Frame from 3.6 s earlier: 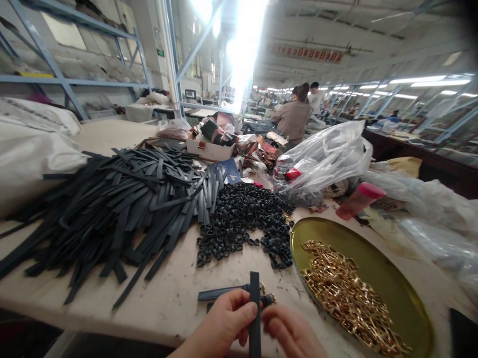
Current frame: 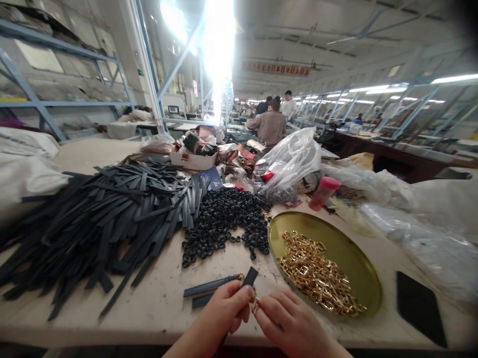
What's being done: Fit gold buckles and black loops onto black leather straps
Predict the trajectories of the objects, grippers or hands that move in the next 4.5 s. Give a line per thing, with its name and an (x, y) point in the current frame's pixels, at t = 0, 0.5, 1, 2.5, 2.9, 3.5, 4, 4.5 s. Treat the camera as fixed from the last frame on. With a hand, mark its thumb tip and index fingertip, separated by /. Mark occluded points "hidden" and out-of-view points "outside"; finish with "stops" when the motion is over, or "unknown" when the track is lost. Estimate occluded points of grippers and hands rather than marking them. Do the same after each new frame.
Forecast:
black leather strap: (246, 284) (243, 294) (241, 292) (233, 325) (236, 331) (233, 330) (234, 332) (238, 335)
gold buckle: (255, 306) (256, 302) (254, 297) (251, 312) (248, 329) (250, 335) (250, 341) (252, 351)
left hand: (257, 288)/(250, 303) (253, 304)/(251, 312) (254, 295)/(254, 296) (251, 314)/(251, 315) (254, 340)/(251, 331) (248, 350)/(251, 339) (251, 352)/(253, 340) outside/(250, 345)
right hand: (262, 317)/(253, 314) (266, 314)/(257, 305) (261, 307)/(257, 312) (260, 321)/(252, 322) (259, 335)/(251, 331) (260, 344)/(253, 347) (261, 353)/(254, 351) outside

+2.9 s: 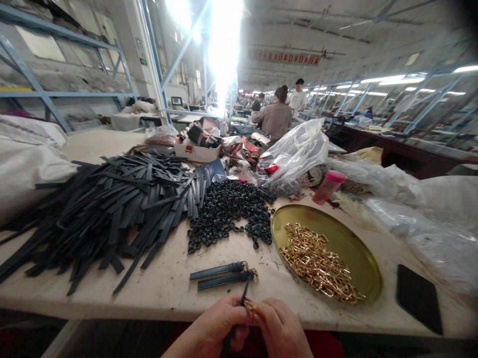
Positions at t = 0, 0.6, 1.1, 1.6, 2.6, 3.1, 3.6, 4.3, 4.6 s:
black leather strap: (238, 310) (236, 309) (236, 311) (240, 314) (253, 306) (250, 307) (246, 308) (237, 298) (234, 305)
gold buckle: (250, 308) (252, 313) (251, 319) (253, 329) hidden hidden hidden (252, 317) (247, 318)
left hand: (256, 318)/(252, 311) (250, 326)/(253, 317) (252, 328)/(254, 319) (248, 341)/(251, 323) (258, 315)/(254, 326) unknown
right hand: (261, 314)/(252, 311) (261, 321)/(255, 324) (262, 329)/(255, 328) (258, 337)/(255, 344) unknown

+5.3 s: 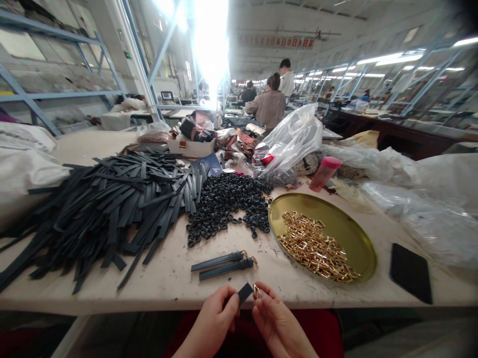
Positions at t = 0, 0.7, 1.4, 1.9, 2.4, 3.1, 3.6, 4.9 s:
black leather strap: (242, 296) (243, 298) (249, 306) (248, 306) (246, 307) (247, 318) (248, 315) (257, 348)
gold buckle: (255, 292) (248, 290) (251, 301) (250, 300) (251, 293) (252, 304) (251, 310) (254, 346)
left hand: (240, 295)/(239, 309) (254, 301)/(251, 303) (256, 302)/(248, 312) (254, 296)/(246, 309) (254, 294)/(252, 305) (257, 310)/(250, 312) (259, 322)/(253, 319) (253, 351)/outside
right hand: (259, 294)/(259, 286) (253, 289)/(255, 290) (256, 296)/(253, 299) (252, 296)/(254, 302) (257, 289)/(255, 291) (256, 295)/(253, 297) (253, 309)/(253, 306) outside

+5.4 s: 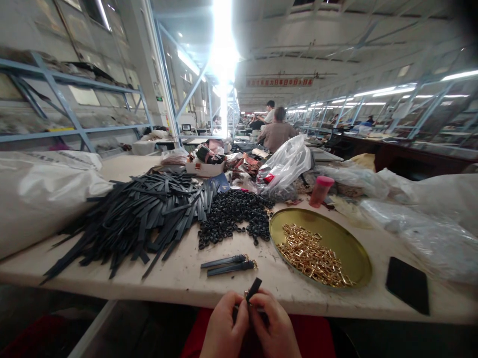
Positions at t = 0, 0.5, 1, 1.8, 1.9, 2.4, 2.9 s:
black leather strap: (250, 296) (241, 270) (239, 268) (243, 262) (243, 262) (241, 266) (243, 272)
gold buckle: (247, 296) (240, 268) (239, 264) (242, 260) (241, 260) (240, 267) (241, 273)
left hand: (246, 301)/(248, 313) (240, 266)/(235, 278) (238, 261)/(238, 273) (242, 260)/(242, 272) (242, 259)/(241, 271) (242, 263)/(240, 276) (243, 272)/(241, 285)
right hand: (252, 309)/(249, 311) (242, 274)/(245, 280) (241, 267)/(243, 272) (243, 262)/(242, 263) (242, 263)/(242, 264) (244, 263)/(242, 271) (241, 272)/(242, 275)

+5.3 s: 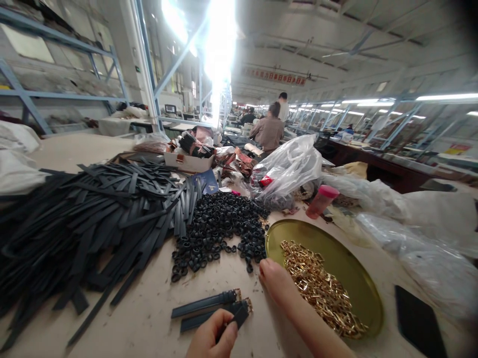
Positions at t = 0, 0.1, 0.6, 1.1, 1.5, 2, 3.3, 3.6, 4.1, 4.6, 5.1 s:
black leather strap: hidden (234, 322) (230, 335) (229, 339) (225, 356) outside outside (217, 312) (207, 317) (202, 314) (202, 314)
gold buckle: hidden (248, 306) (244, 309) (236, 331) (236, 344) (260, 348) outside (250, 352) (249, 327) (249, 306) (249, 306)
small black loop: (261, 268) (261, 271) (240, 325) (241, 330) (240, 351) outside outside hidden hidden hidden (240, 308)
black leather strap: hidden hidden hidden hidden hidden hidden hidden hidden (101, 298) (219, 320) (218, 317)
right hand: (265, 273)/(261, 274) (263, 277)/(258, 278) (245, 321)/(247, 322) (244, 326)/(239, 325) (244, 344)/(236, 341) (246, 350)/(254, 356) outside/(225, 355) (228, 297)/(223, 292) (230, 305)/(229, 290) (211, 323)/(211, 332) (249, 274)/(249, 279)

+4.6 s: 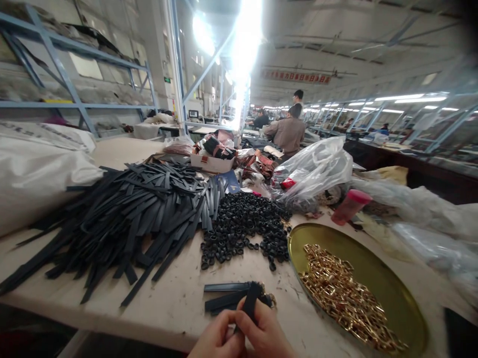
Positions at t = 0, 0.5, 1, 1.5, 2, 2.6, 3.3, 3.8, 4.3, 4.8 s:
black leather strap: (249, 304) (247, 302) (263, 302) (270, 331) (263, 319) (268, 339) (273, 327) (272, 317) (272, 305) (264, 304)
small black loop: hidden (274, 265) (284, 279) (280, 300) (274, 307) (272, 337) (269, 328) hidden hidden hidden
gold buckle: hidden hidden hidden hidden hidden hidden hidden (318, 293) (297, 310) (278, 315)
left hand: (248, 336)/(249, 328) (250, 309)/(255, 302) (264, 307)/(267, 315) (274, 335)/(280, 321) (265, 319)/(267, 338) (263, 340)/outside (270, 340)/(271, 316) unknown
right hand: (244, 304)/(242, 314) (272, 270)/(273, 275) (281, 282)/(280, 276) (282, 291)/(285, 305) (279, 304)/(272, 299) (274, 336)/(272, 329) (276, 326)/(271, 325) (323, 296)/(320, 301) (300, 307)/(301, 314) (281, 312)/(276, 305)

